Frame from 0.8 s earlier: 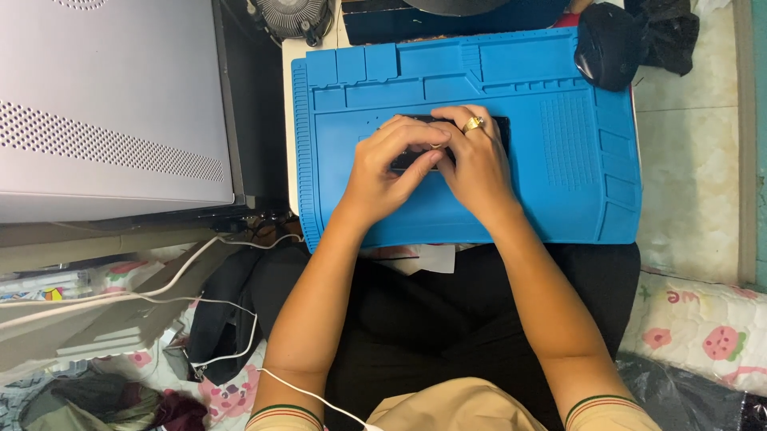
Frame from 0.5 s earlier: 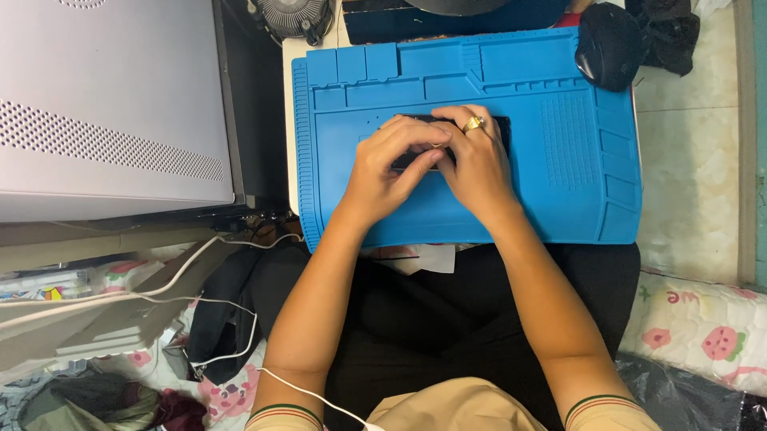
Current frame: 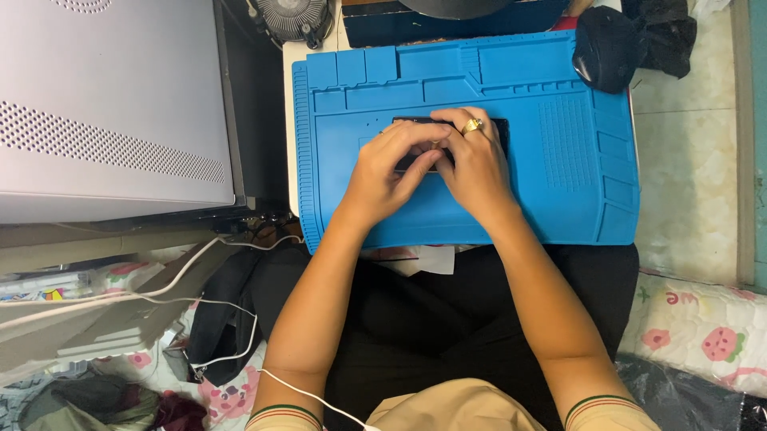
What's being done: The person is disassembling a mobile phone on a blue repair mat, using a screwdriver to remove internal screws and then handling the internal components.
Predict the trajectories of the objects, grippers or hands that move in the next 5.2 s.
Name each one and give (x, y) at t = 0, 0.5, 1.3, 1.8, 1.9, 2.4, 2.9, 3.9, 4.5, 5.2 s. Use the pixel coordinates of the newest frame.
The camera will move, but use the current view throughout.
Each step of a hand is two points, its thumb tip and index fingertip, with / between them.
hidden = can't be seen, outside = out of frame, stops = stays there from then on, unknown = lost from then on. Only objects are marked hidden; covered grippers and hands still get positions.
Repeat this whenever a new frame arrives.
small precision screwdriver: (435, 145) (434, 144) (434, 143) (434, 143) (434, 143) (434, 143) (433, 144) (433, 142) (427, 145) (390, 146)
left hand: (440, 148)/(450, 130) (440, 149)/(448, 130) (439, 149)/(448, 129) (439, 149)/(447, 128) (439, 149)/(447, 128) (440, 149)/(448, 128) (442, 150)/(447, 128) (440, 148)/(446, 128) (427, 158)/(446, 135) outside
right hand: (437, 146)/(435, 143) (437, 145)/(435, 145) (437, 146)/(435, 142) (437, 147)/(434, 141) (437, 147)/(435, 141) (437, 147)/(434, 140) (437, 147)/(435, 141) (437, 147)/(436, 145) (437, 142)/(431, 139) (430, 143)/(424, 130)

